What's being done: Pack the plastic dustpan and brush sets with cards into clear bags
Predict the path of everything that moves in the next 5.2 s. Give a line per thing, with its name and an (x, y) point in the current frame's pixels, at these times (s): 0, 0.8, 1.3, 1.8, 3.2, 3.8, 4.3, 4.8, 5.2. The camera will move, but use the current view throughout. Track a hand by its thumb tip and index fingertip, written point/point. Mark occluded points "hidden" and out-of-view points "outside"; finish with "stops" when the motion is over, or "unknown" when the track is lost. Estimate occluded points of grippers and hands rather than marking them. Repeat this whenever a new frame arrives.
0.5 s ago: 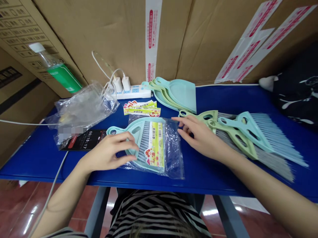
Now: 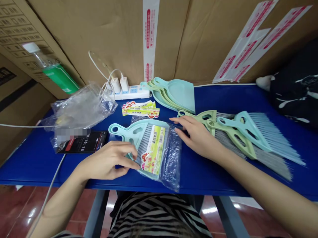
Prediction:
light blue dustpan and brush set with card: (145, 144) (150, 139) (151, 136) stops
clear plastic bag: (155, 149) (155, 151) (153, 146) (153, 146) (151, 138) stops
left hand: (130, 163)/(141, 173) (124, 141)/(130, 148) (131, 140)/(136, 138) (137, 157)/(139, 160) (129, 155)/(127, 159) (134, 148)/(140, 145) (135, 150)/(151, 148) (136, 149)/(152, 146) (134, 148)/(146, 145)
right hand: (175, 128)/(165, 122) (187, 150)/(187, 151) (185, 157)/(185, 162) (169, 153)/(167, 153) (173, 150)/(176, 159) (174, 145)/(176, 150) (174, 145)/(174, 146) (163, 149)/(152, 144) (162, 152)/(158, 144)

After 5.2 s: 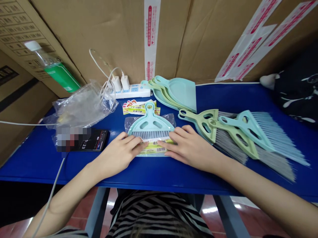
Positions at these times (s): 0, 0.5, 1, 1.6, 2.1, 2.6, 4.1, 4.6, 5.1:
light blue dustpan and brush set with card: (151, 133) (151, 133) (151, 133) (151, 130) (151, 131) (150, 134) hidden hidden (228, 94)
clear plastic bag: (151, 136) (152, 135) (152, 135) (151, 133) (151, 134) (152, 137) hidden hidden (235, 95)
left hand: (134, 146)/(146, 144) (119, 140)/(133, 146) (130, 141)/(126, 148) (124, 142)/(124, 142) (124, 142)/(124, 144) (127, 138)/(127, 141) (136, 159)/(148, 161) (138, 158)/(147, 159) (141, 141)/(151, 136)
right hand: (163, 150)/(158, 142) (175, 147)/(173, 147) (173, 139)/(182, 146) (177, 137)/(181, 135) (178, 138)/(182, 136) (174, 134)/(180, 135) unknown

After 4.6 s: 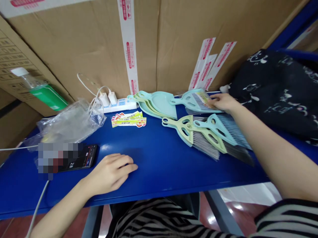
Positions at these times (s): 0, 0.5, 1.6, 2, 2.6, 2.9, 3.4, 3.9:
light blue dustpan: (162, 103) (162, 103) (156, 102) (140, 138) (144, 161) (146, 148) (149, 157) (150, 156)
light blue hand brush: (224, 130) (224, 130) (217, 127) (213, 119) (157, 146) (146, 147) (144, 156) (145, 155)
left hand: (128, 168)/(137, 169) (130, 152)/(139, 146) (153, 116)/(154, 119) (137, 157)/(139, 158) (118, 152)/(121, 157) (120, 144)/(117, 156) (127, 153)/(124, 158) (129, 155)/(124, 158)

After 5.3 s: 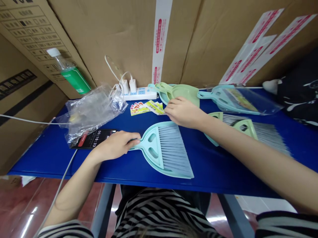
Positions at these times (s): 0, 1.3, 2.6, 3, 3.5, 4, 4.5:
light blue dustpan: (164, 149) (164, 149) (164, 144) (166, 145) (168, 139) (194, 116) (188, 129)
light blue hand brush: (161, 148) (161, 147) (162, 142) (163, 143) (166, 137) (191, 114) (183, 127)
yellow printed label card: (156, 107) (175, 146) (176, 141) (177, 141) (182, 136) (214, 112) (201, 124)
clear plastic bag: hidden hidden hidden (100, 109) (100, 109) (135, 126) (133, 134)
left hand: (141, 141)/(134, 149) (144, 141)/(139, 147) (142, 136)/(139, 144) (141, 133)/(141, 140) (113, 113)/(117, 114) (141, 144)/(139, 152) (145, 139)/(140, 139)
right hand: (167, 112)/(167, 116) (173, 158)/(163, 141) (181, 132)/(178, 110) (176, 138)/(169, 119) (181, 133)/(170, 123) (212, 110)/(202, 99) (198, 119)/(188, 113)

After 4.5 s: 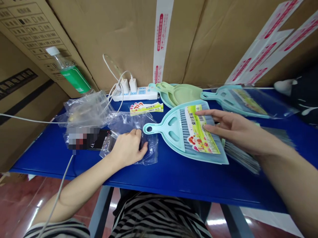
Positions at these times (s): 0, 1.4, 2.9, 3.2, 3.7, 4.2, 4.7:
light blue dustpan: (188, 132) (162, 145) (153, 142) (153, 142) (154, 142) (150, 142) (147, 142)
light blue hand brush: (183, 131) (158, 144) (150, 141) (152, 141) (152, 141) (148, 140) (146, 140)
yellow printed label card: (201, 130) (173, 143) (171, 143) (173, 142) (169, 142) (161, 141) (158, 143)
clear plastic bag: (130, 137) (141, 141) (145, 144) (155, 144) (156, 144) (157, 145) (157, 147)
left hand: (143, 142)/(138, 141) (152, 144)/(147, 149) (117, 129)/(119, 131) (121, 130)/(123, 133) (120, 130)/(122, 132) (116, 129)/(118, 131) (130, 128)/(132, 128)
right hand: (198, 124)/(188, 116) (176, 138)/(167, 127) (174, 146)/(166, 135) (170, 147)/(166, 133) (170, 146)/(164, 130) (180, 143)/(171, 131) (180, 142)/(175, 135)

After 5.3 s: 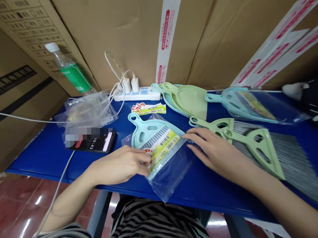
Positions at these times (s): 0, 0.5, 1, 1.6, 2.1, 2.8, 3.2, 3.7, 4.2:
light blue dustpan: (155, 142) (157, 134) stops
light blue hand brush: (153, 138) (156, 131) stops
yellow printed label card: (161, 149) (157, 142) (161, 141) (160, 141) (161, 141) (164, 141) (163, 141) (161, 141) (159, 141)
clear plastic bag: (159, 155) (160, 144) (161, 143) (160, 142) (158, 135) stops
left hand: (143, 165)/(147, 181) (130, 142)/(136, 151) (146, 154)/(145, 159) (150, 177)/(146, 161) (145, 146)/(143, 150) (146, 145)/(157, 142) (147, 146)/(160, 141) (139, 145)/(151, 143) (125, 139)/(135, 145)
right hand: (190, 142)/(180, 140) (187, 148)/(184, 155) (189, 147)/(188, 157) (186, 157)/(182, 155) (183, 146)/(180, 153) (186, 137)/(176, 135) (169, 150)/(162, 140) (177, 146)/(172, 141) (182, 142)/(183, 144)

